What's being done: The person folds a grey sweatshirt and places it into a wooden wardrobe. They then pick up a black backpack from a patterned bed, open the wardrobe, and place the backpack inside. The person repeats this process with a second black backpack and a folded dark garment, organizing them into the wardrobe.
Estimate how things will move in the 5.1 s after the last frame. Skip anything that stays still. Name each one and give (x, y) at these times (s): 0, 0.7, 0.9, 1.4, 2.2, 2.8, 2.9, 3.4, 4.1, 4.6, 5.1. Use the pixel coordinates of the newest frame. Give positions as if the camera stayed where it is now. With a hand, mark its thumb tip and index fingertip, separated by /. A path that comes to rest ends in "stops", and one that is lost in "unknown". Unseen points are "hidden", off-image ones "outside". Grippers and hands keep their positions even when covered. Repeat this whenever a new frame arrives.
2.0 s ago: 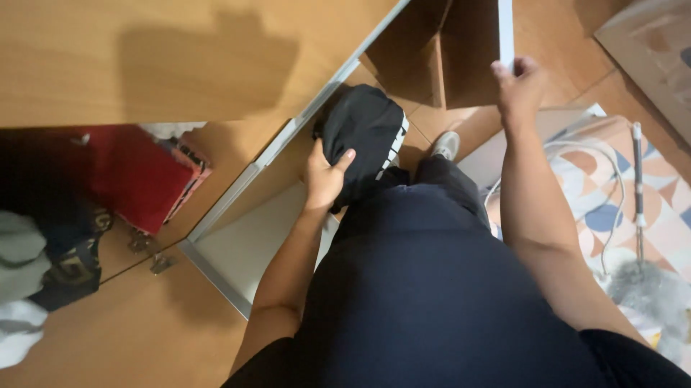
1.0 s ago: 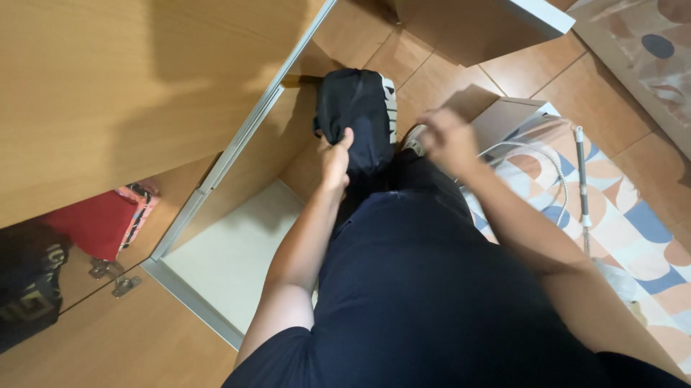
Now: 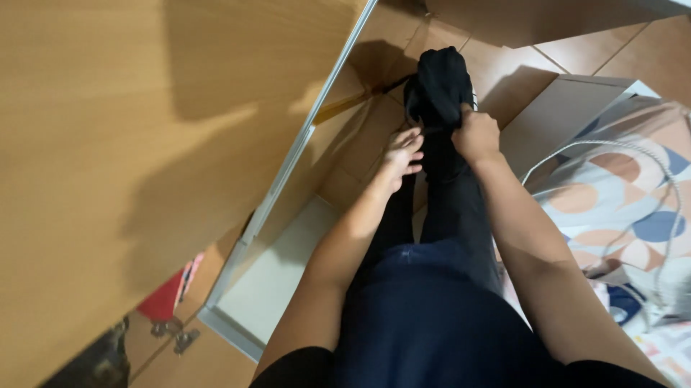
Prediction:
small black bag with white lettering: (442, 97) (382, 32) (374, 36) (385, 22) (413, 4) (413, 4) (413, 4) (413, 4) hidden hidden hidden
left hand: (421, 138)/(418, 130) (355, 92)/(364, 89) (353, 107)/(370, 110) (366, 96)/(380, 99) (413, 83)/(417, 72) (662, 212)/(669, 198) outside outside outside outside outside
right hand: (462, 128)/(460, 108) (369, 57)/(365, 35) (364, 71)/(359, 52) (357, 59)/(359, 30) (417, 109)/(427, 75) (629, 238)/outside (679, 275)/outside outside outside outside outside

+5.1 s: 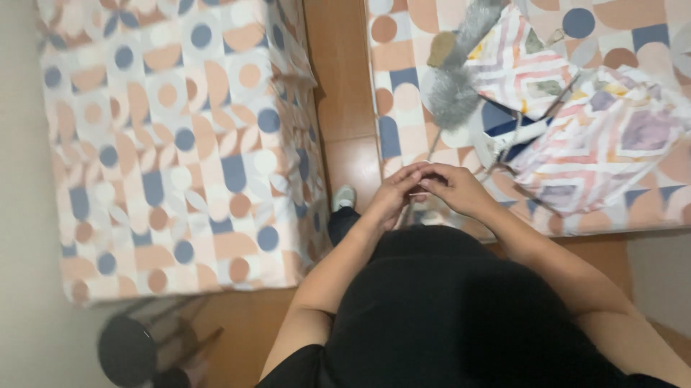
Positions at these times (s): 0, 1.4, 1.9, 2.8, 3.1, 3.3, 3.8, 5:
left hand: (418, 173)/(428, 166) (337, 41)/(353, 45) outside outside outside outside outside outside
right hand: (423, 185)/(418, 175) (334, 53)/(330, 52) outside outside outside outside outside outside

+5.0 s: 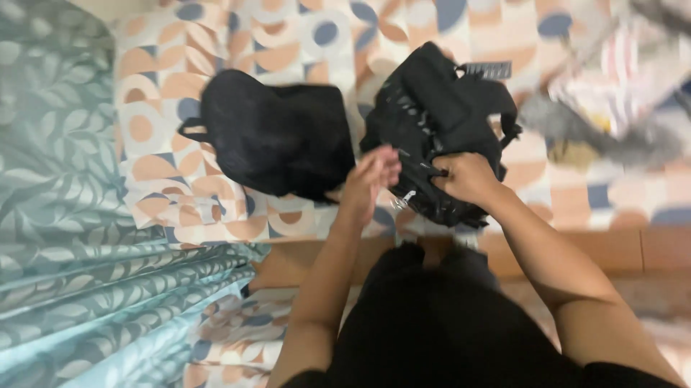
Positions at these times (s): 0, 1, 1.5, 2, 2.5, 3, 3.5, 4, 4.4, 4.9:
black patterned backpack with keyring: (441, 135) (476, 156) (476, 149) (575, 224) outside outside outside outside outside outside
left hand: (379, 159)/(389, 149) (454, 214)/(440, 209) (461, 177)/(462, 162) (650, 220)/(650, 179) outside outside unknown
right hand: (436, 181)/(441, 173) (465, 219)/(482, 213) (502, 154)/(525, 129) (653, 230)/(680, 209) outside outside unknown

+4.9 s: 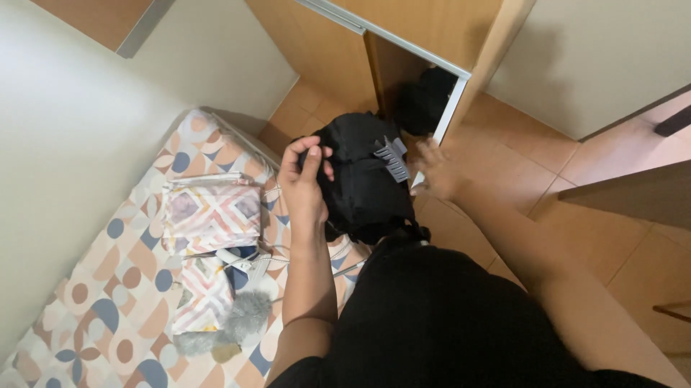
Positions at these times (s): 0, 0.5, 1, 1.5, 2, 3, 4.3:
small wooden cabinet door: (445, 127) (418, 128) (396, 127) (385, 122) (341, 87) hidden hidden
black patterned backpack with keyring: (362, 181) (317, 201) (309, 209) (292, 187) (204, 92) outside outside
large wooden wardrobe door: (432, 24) (432, 24) (432, 24) (432, 24) (432, 24) (432, 24) (404, 6)
left hand: (316, 147)/(317, 141) (250, 189)/(250, 178) (244, 190)/(244, 181) (240, 155)/(242, 149) (189, 50)/(190, 44) outside outside
right hand: (415, 186)/(420, 155) (369, 180)/(375, 148) (378, 164)/(384, 132) (367, 140)/(365, 120) (251, 52)/(249, 44) outside outside

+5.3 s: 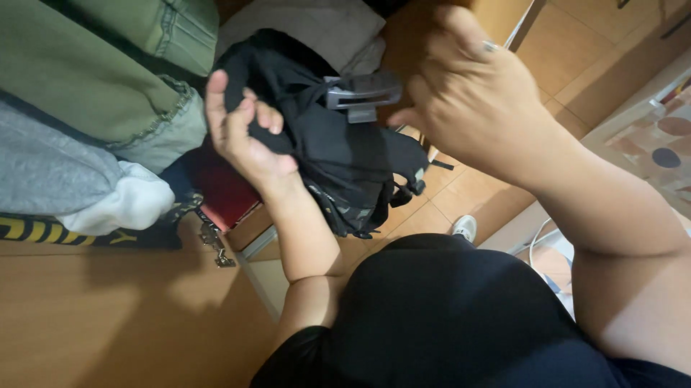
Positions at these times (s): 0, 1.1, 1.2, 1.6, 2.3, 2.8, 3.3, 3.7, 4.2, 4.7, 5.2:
black patterned backpack with keyring: (324, 135) (377, 140) (379, 136) (433, 144) (512, 85) (498, 7) outside outside (431, 12) (451, 15) outside
large wooden wardrobe door: (475, 38) (523, 55) (538, 55) (633, 73) outside (610, 14) stops
left hand: (245, 105)/(216, 72) (359, 98)/(324, 77) (358, 98)/(317, 81) (438, 111)/(386, 68) (522, 45)/outside outside outside (390, 17)/(364, 5) (382, 43)/(373, 41) (402, 39)/(387, 44) (438, 69)/(388, 55)
right hand: (398, 129)/(454, 93) (472, 166)/(498, 142) (476, 177)/(498, 171) (594, 144)/(612, 150) outside (517, 111)/(554, 19) outside (482, 36)/outside outside (499, 5)/outside (458, 70)/outside

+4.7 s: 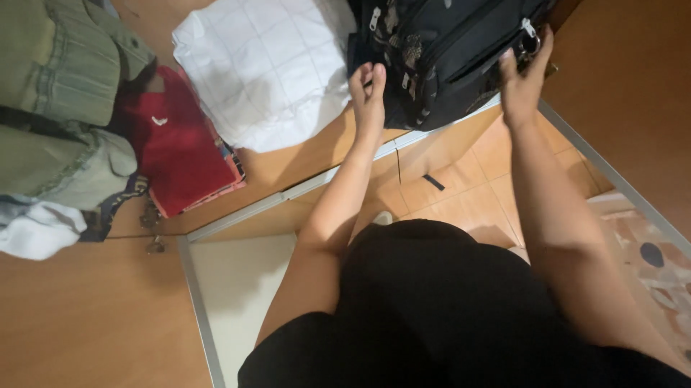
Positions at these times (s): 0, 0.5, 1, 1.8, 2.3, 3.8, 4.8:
black patterned backpack with keyring: (445, 56) (452, 39) (442, 42) (438, 28) (434, 52) (384, 63) (384, 63)
folded white checked cloth: (265, 70) (265, 70) (265, 70) (265, 70) (260, 68) (250, 110) (223, 71)
left hand: (379, 70)/(369, 65) (419, 107)/(373, 70) (413, 114)/(373, 70) (423, 103)/(381, 86) (263, 90)/(285, 77) (224, 155)/(240, 155) (325, 120)/(300, 89)
right hand: (505, 57)/(549, 29) (428, 125)/(495, 60) (452, 87)/(510, 58) (440, 85)/(499, 47) (422, 113)/(461, 90) (333, 132)/(351, 143) (388, 159)/(394, 142)

